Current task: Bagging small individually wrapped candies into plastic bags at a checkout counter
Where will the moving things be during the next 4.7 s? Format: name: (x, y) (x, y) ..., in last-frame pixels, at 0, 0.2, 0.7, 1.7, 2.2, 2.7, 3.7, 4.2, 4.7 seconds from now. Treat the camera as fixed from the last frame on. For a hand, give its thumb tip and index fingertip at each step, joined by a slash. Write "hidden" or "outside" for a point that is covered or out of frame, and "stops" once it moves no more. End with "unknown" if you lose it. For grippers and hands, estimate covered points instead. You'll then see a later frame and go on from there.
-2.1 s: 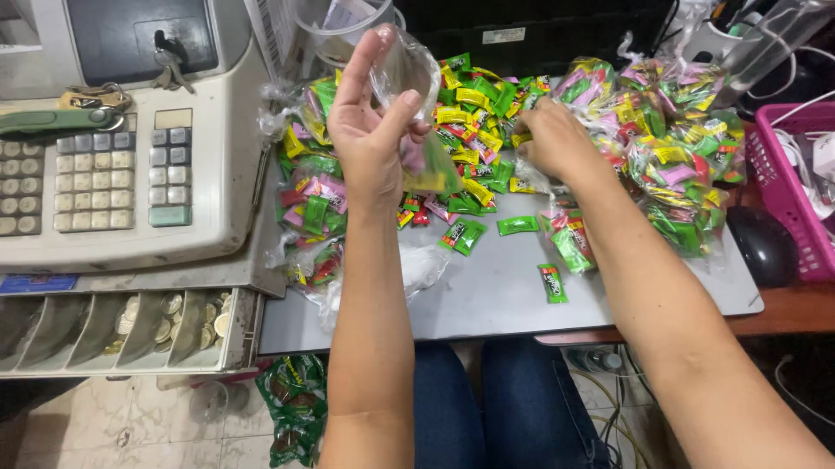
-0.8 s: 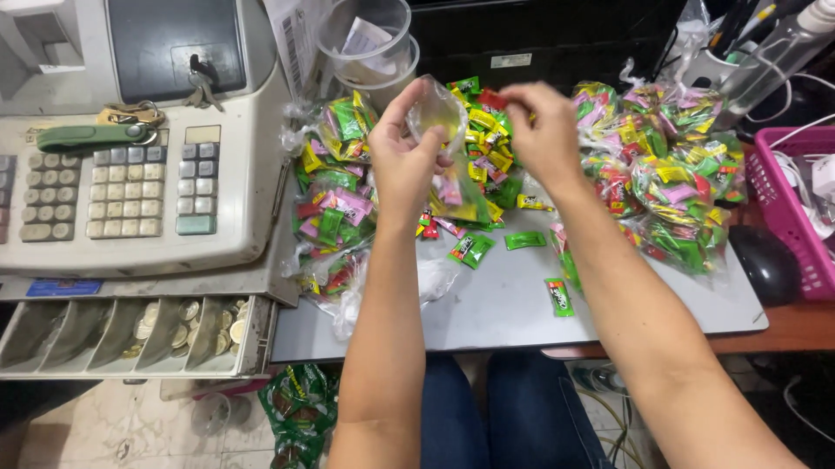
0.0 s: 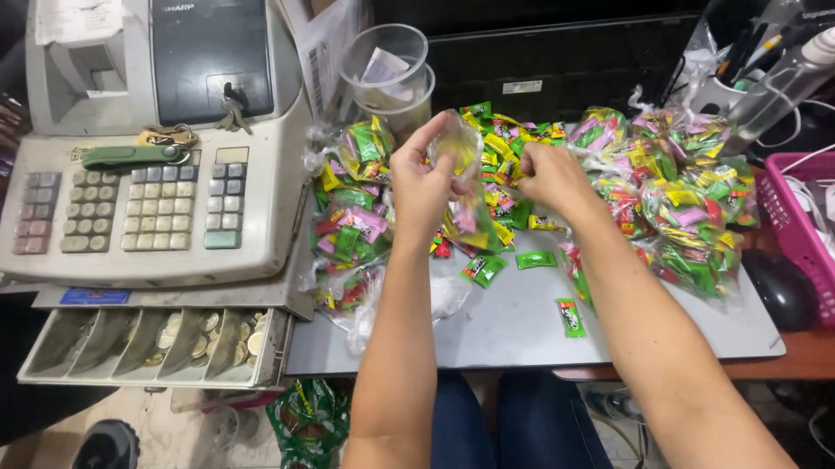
clear plastic bag of mixed candies: (467, 189) (470, 189) (478, 185) (472, 178) (464, 179) (472, 185) (502, 169) (503, 183) (433, 129)
left hand: (451, 158)/(444, 114) (459, 161)/(452, 114) (466, 161)/(462, 105) (481, 165)/(460, 111) (455, 156)/(443, 111) (460, 164)/(472, 119) (476, 145)/(472, 124) (474, 139)/(551, 171) (461, 140)/(485, 129)
right hand: (526, 185)/(526, 183) (516, 146)/(528, 143) (524, 136)/(514, 136) (498, 142)/(498, 142) (520, 184)/(513, 178) (482, 173)/(467, 177) (517, 134)/(516, 148) (505, 158)/(511, 177) (533, 123)/(531, 172)

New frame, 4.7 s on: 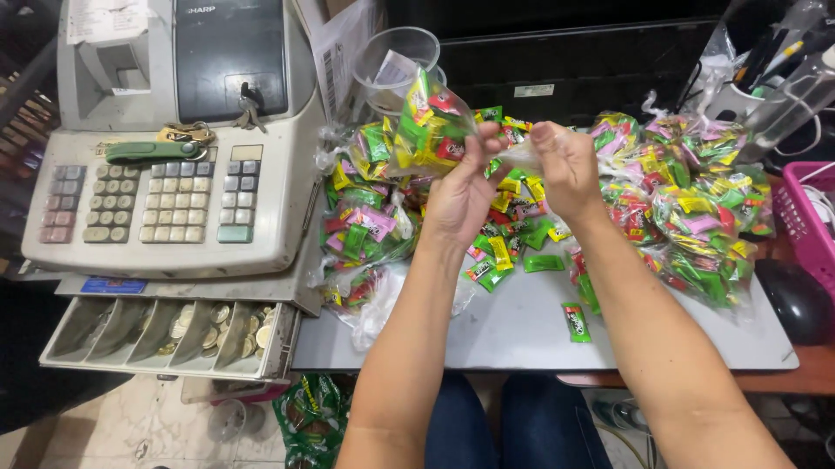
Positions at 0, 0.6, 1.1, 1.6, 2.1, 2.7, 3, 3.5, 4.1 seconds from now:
clear plastic bag of mixed candies: (441, 128) (449, 129) (441, 128) (460, 132) (518, 186) (521, 188) (511, 200) (506, 190) (537, 215)
left hand: (469, 138)/(493, 128) (495, 146)/(503, 148) (480, 135)/(498, 145) (502, 140)/(518, 152) (494, 163)/(509, 159) (506, 163)/(520, 143) (505, 170)/(514, 155) (510, 154)/(487, 154) (537, 167)/(540, 174)
right hand: (542, 122)/(539, 171) (548, 119)/(563, 135) (530, 160)/(517, 169) (515, 175)/(504, 174) (519, 152)/(522, 162) (521, 156)/(540, 145) (514, 172)/(528, 155) (516, 160)/(512, 154) (550, 140)/(541, 147)

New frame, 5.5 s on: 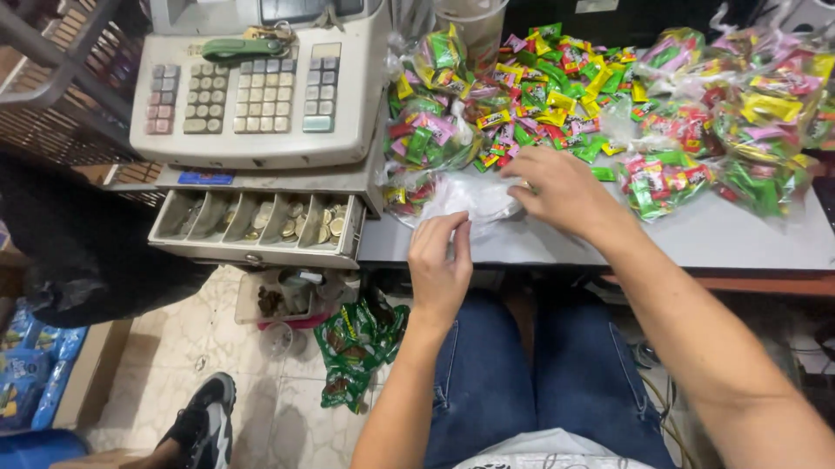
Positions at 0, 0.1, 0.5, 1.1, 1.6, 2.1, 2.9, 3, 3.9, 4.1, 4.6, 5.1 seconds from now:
small clear plastic bag: hidden hidden (495, 199) (504, 194) (522, 200) (566, 201) (605, 316) (604, 322) (607, 324) (610, 324) (605, 300) (572, 329)
left hand: (464, 223)/(470, 215) (467, 219)/(471, 211) (496, 215)/(496, 211) (499, 214)/(498, 206) (500, 215)/(491, 216) (491, 226)/(486, 220) (557, 315)/(542, 239) (558, 325)/(545, 245) (548, 300)/(546, 273) (551, 302)/(548, 272) (556, 305)/(531, 280) (567, 310)/(539, 301)
right hand: (510, 192)/(506, 177) (520, 184)/(519, 171) (512, 193)/(508, 190) (514, 194)/(535, 198) (530, 206)/(540, 173) (631, 165)/(626, 162) (623, 264)/(634, 268) (623, 268)/(633, 275) (627, 295)/(633, 296) (629, 297)/(634, 293) (634, 290)/(662, 280) (602, 337)/(609, 322)

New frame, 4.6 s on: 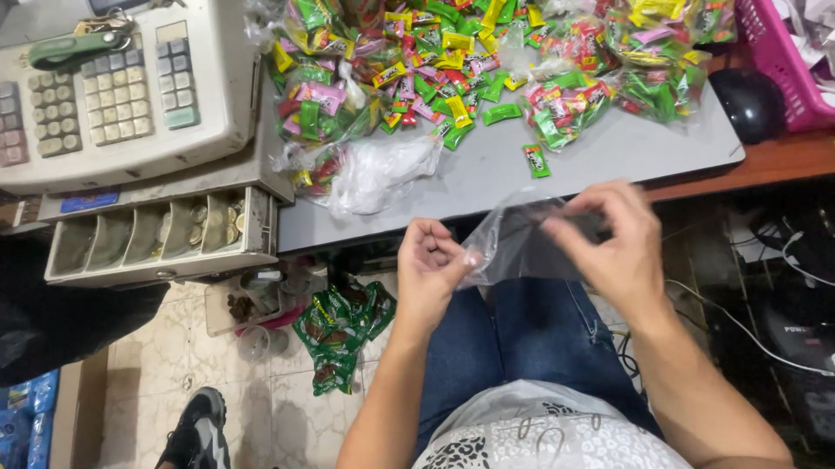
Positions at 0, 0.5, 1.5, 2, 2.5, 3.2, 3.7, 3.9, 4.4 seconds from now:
small clear plastic bag: (519, 241) (497, 276) (496, 261) (500, 261) (418, 157) outside outside stops
tied bag of red and green candies: (568, 107) (568, 107) (553, 104) outside outside stops
heap of loose wrapped candies: (446, 59) (446, 59) (446, 59) (446, 59) (446, 59) (458, 47) (452, 62) (468, 44) (471, 42)
left hand: (477, 255)/(449, 236) (483, 259)/(458, 256) (454, 285)/(488, 275) (461, 274)/(486, 273) (416, 189)/(431, 177) outside outside outside outside
right hand: (544, 226)/(567, 210) (531, 277)/(534, 261) (539, 139)/(552, 93) outside (574, 90)/(556, 73) outside (450, 31)/(454, 0) (373, 53)/(382, 30) (398, 84)/(390, 54)

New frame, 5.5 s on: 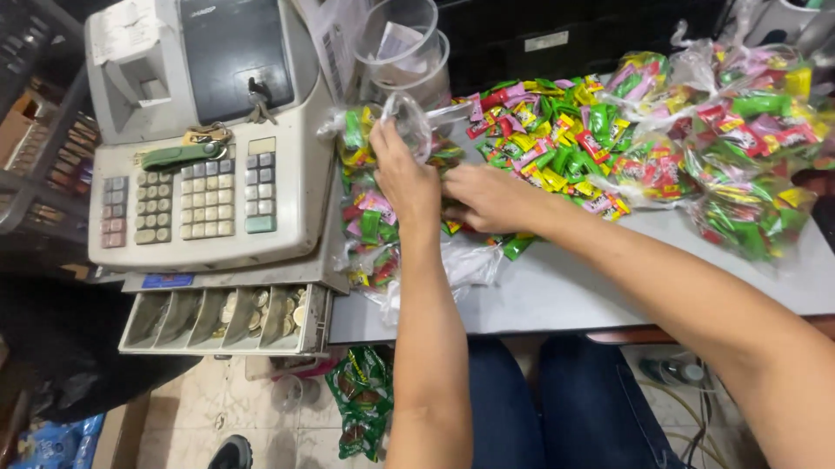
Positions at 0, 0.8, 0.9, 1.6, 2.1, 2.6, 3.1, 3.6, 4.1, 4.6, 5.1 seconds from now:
small clear plastic bag: (408, 128) (392, 124) (392, 123) (391, 120) (393, 121) (396, 124) (425, 115) (456, 134) (493, 137) (497, 143) (521, 152)
heap of loose wrapped candies: (541, 141) (535, 148) (538, 145) (525, 160) (524, 175) (519, 152) (519, 155) (564, 148) stops
left hand: (413, 165)/(394, 120) (395, 163)/(378, 121) (394, 159)/(376, 120) (395, 161)/(376, 118) (398, 158)/(379, 118) (400, 159)/(381, 116) (464, 131)/(411, 96) (441, 134)/(450, 127) (480, 150)/(484, 124) (511, 154)/(504, 120) (526, 160)/(516, 115)
right hand: (446, 211)/(442, 198) (465, 167)/(461, 154) (445, 181)/(449, 167) (472, 167)/(479, 157) (489, 153)/(488, 129) (478, 202)/(450, 198) (499, 250)/(482, 182) (545, 125)/(535, 96) (580, 115)/(573, 90) (517, 144)/(503, 123) (522, 129)/(519, 95)

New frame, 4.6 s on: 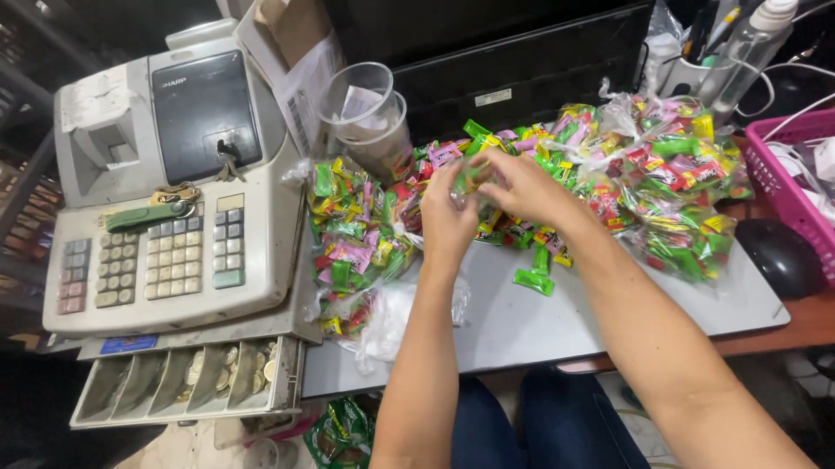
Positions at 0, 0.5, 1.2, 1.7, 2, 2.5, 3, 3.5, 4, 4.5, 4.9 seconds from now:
small clear plastic bag: (462, 185) (484, 193) (481, 203) (485, 191) (489, 195) (485, 199) (489, 195) (493, 194) (486, 199) stops
left hand: (475, 195)/(466, 164) (489, 199)/(476, 160) (480, 200)/(477, 165) (462, 197)/(482, 184) (473, 202)/(485, 170) (479, 203)/(475, 165) (482, 188)/(462, 155) (489, 192)/(467, 148) (490, 198)/(470, 159) (484, 193)/(460, 155) (487, 199)/(462, 156)
right hand: (480, 186)/(466, 168) (482, 173)/(477, 143) (535, 151)/(515, 142) (501, 191)/(501, 164) (501, 174)/(505, 138) (522, 149)/(506, 137) (515, 139)/(514, 122) (544, 184)/(538, 173) (488, 172)/(483, 158) (542, 163)/(537, 150) (539, 135)/(531, 117)

